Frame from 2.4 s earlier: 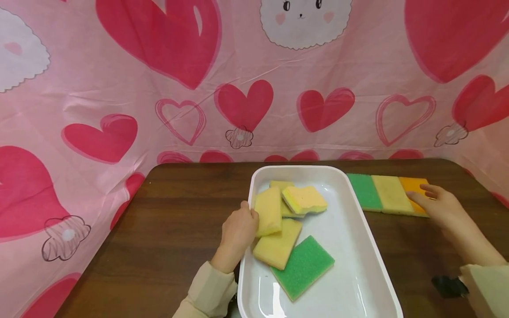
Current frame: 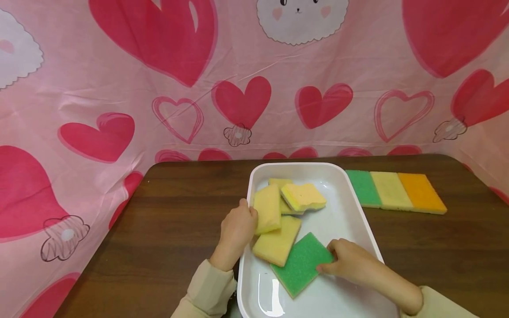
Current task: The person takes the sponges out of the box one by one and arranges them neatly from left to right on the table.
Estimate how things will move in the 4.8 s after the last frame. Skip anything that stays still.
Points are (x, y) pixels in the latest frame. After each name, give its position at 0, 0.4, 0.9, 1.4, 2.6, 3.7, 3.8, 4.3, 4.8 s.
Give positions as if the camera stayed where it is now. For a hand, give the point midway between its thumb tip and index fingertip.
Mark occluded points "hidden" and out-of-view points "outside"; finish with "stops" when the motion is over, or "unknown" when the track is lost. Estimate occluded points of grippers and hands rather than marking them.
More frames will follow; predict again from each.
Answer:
green sponge: (302, 265) (302, 263) (304, 261) (307, 255) (342, 234) (401, 220) (401, 222) (387, 232) (381, 233)
right hand: (324, 267) (325, 264) (321, 259) (324, 253) (359, 215) (420, 204) (421, 205) (405, 218) (398, 220)

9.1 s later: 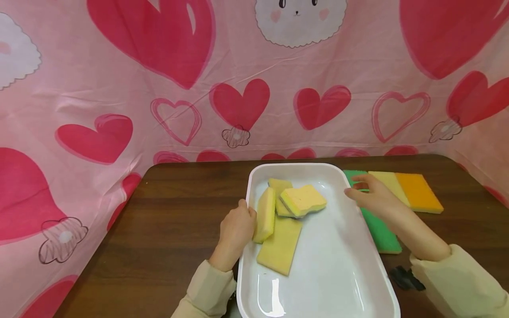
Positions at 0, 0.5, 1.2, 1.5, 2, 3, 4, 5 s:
wavy yellow sponge with gray scouring side: (303, 201) (303, 201) (303, 201) (300, 202) (298, 202) (297, 203) (294, 196) (296, 180)
right hand: (352, 184) (326, 183) (312, 196) (308, 201) (305, 204) (302, 209) (302, 202) (303, 185)

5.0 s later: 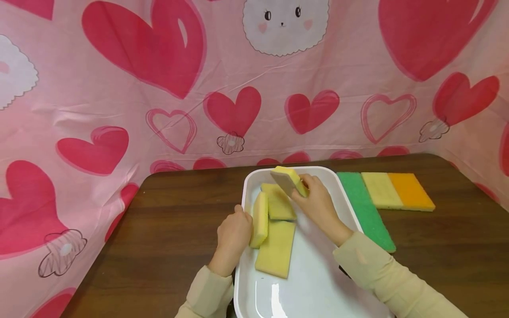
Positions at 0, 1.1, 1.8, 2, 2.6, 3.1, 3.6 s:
wavy yellow sponge with gray scouring side: (289, 183) (298, 177) (318, 172) (327, 170) (369, 177) (393, 191) (402, 206)
right hand: (296, 187) (305, 176) (328, 163) (338, 162) (387, 169) (411, 181) (420, 196)

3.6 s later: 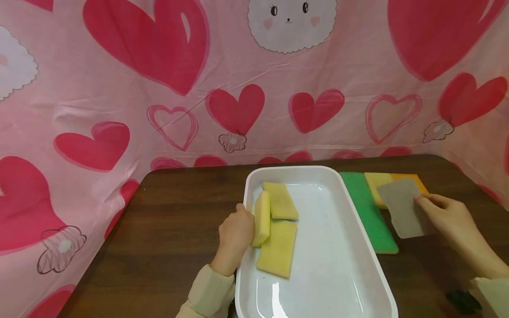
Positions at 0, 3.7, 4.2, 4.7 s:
wavy yellow sponge with gray scouring side: (406, 208) hidden hidden (406, 229)

